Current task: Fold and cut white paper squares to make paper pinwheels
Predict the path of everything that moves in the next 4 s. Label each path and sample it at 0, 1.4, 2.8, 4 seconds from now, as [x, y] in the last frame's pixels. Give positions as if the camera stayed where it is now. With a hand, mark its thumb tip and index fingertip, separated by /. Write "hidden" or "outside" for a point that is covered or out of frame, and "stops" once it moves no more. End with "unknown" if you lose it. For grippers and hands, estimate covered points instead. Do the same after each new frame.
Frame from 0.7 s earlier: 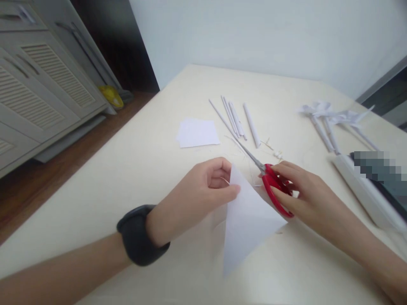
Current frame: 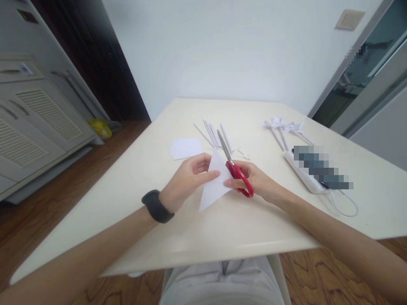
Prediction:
red-handled scissors: [232, 165] [243, 159] [242, 157] [234, 163]
folded white paper triangle: [215, 182] [216, 175] [214, 173] [205, 169]
left hand: [223, 175]/[224, 166] [229, 189]/[232, 179] [227, 180]/[231, 168] [224, 174]/[223, 182]
right hand: [227, 186]/[233, 180] [234, 176]/[240, 177] [240, 167]/[240, 175] [229, 188]/[230, 180]

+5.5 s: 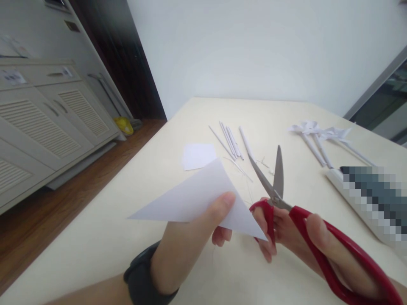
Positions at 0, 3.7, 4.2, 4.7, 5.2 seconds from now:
red-handled scissors: [285, 208] [259, 224] [273, 201] [262, 199] [266, 199]
folded white paper triangle: [203, 197] [210, 195] [230, 175] [232, 202] [234, 204]
left hand: [229, 195]/[224, 231] [234, 196]/[224, 233] [227, 174]/[235, 174] [235, 189]/[230, 186] [236, 188]/[232, 191]
right hand: [308, 217]/[274, 240] [254, 234]/[258, 276] [265, 212]/[277, 238] [260, 212]/[273, 214] [261, 212]/[274, 209]

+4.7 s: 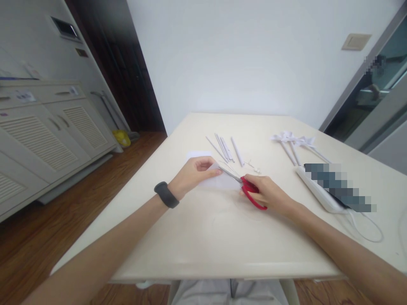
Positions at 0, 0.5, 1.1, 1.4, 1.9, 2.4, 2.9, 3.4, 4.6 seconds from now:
red-handled scissors: [244, 182] [246, 182] [249, 182] [248, 183] [250, 180] [247, 181] [249, 180] [252, 175] [240, 187]
folded white paper triangle: [223, 179] [223, 178] [227, 178] [228, 180] [229, 180] [234, 206] [237, 208] [236, 211] [237, 221]
left hand: [224, 170]/[221, 171] [224, 168]/[222, 171] [224, 171]/[223, 172] [227, 174]/[226, 175] [229, 172]/[226, 174] [239, 194]/[236, 199] [242, 195]/[238, 198] [240, 199]/[240, 204] [240, 206]/[250, 206]
right hand: [242, 190]/[251, 192] [243, 190]/[251, 188] [245, 195]/[258, 188] [243, 197]/[257, 190] [247, 190]/[256, 189] [240, 198]/[242, 189] [241, 198]/[245, 190] [247, 188]/[250, 182] [243, 196]/[237, 186]

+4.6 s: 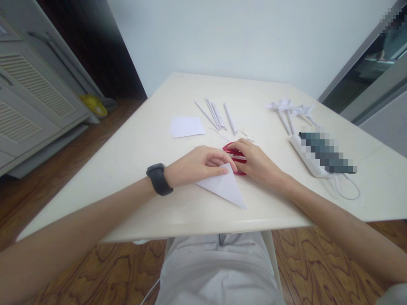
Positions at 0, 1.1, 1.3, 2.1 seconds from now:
red-handled scissors: [230, 152] [229, 169] stops
folded white paper triangle: [225, 186] [217, 157] [217, 153] [217, 156]
left hand: [229, 170]/[240, 170] [218, 143]/[224, 141] [215, 138]/[221, 136] [217, 140]/[223, 140]
right hand: [233, 163]/[226, 152] [237, 151]/[232, 158] [238, 149]/[235, 159] [236, 160]/[232, 162]

